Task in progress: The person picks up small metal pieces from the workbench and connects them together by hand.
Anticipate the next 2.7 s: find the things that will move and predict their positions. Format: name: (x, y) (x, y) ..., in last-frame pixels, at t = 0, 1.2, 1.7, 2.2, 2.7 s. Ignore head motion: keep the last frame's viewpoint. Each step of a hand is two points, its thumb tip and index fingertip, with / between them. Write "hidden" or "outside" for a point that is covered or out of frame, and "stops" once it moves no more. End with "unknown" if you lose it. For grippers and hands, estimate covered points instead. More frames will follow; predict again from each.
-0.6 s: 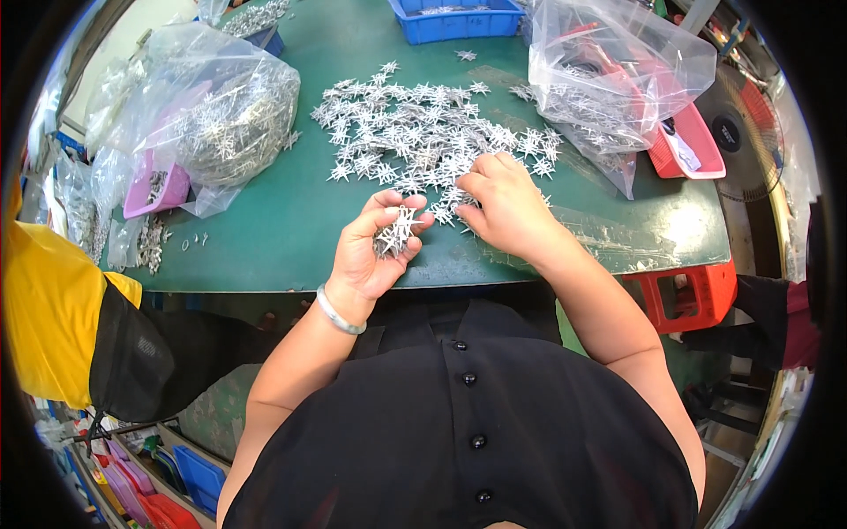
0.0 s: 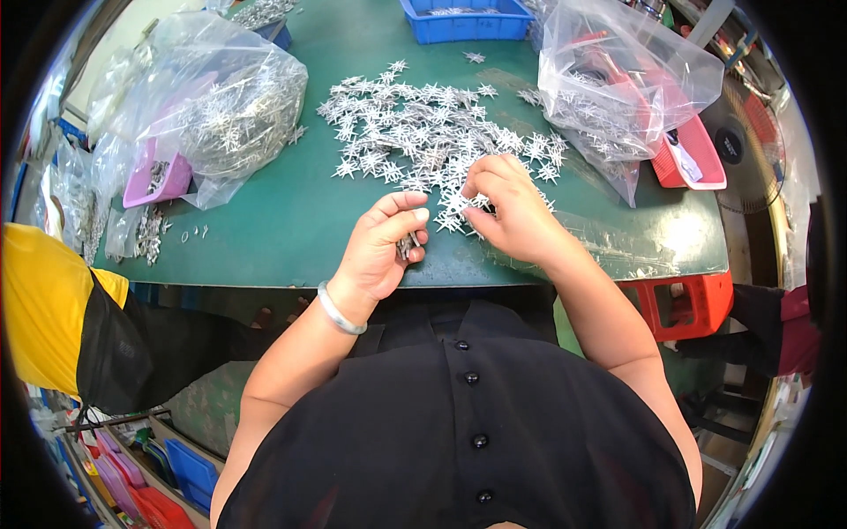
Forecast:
bunch of silver star-shaped metal pieces: (406, 243) (410, 245) (402, 240) (375, 229) (385, 236)
silver star-shaped metal piece: (474, 202) (461, 216) (451, 216) (383, 215) hidden
left hand: (422, 212)/(423, 202) (441, 226)/(448, 211) (434, 226)/(436, 213) (370, 207)/(378, 193) (382, 205)/(390, 202)
right hand: (471, 212)/(473, 197) (471, 215)/(467, 205) (456, 222)/(459, 210) (455, 226)/(456, 202) (449, 224)/(451, 212)

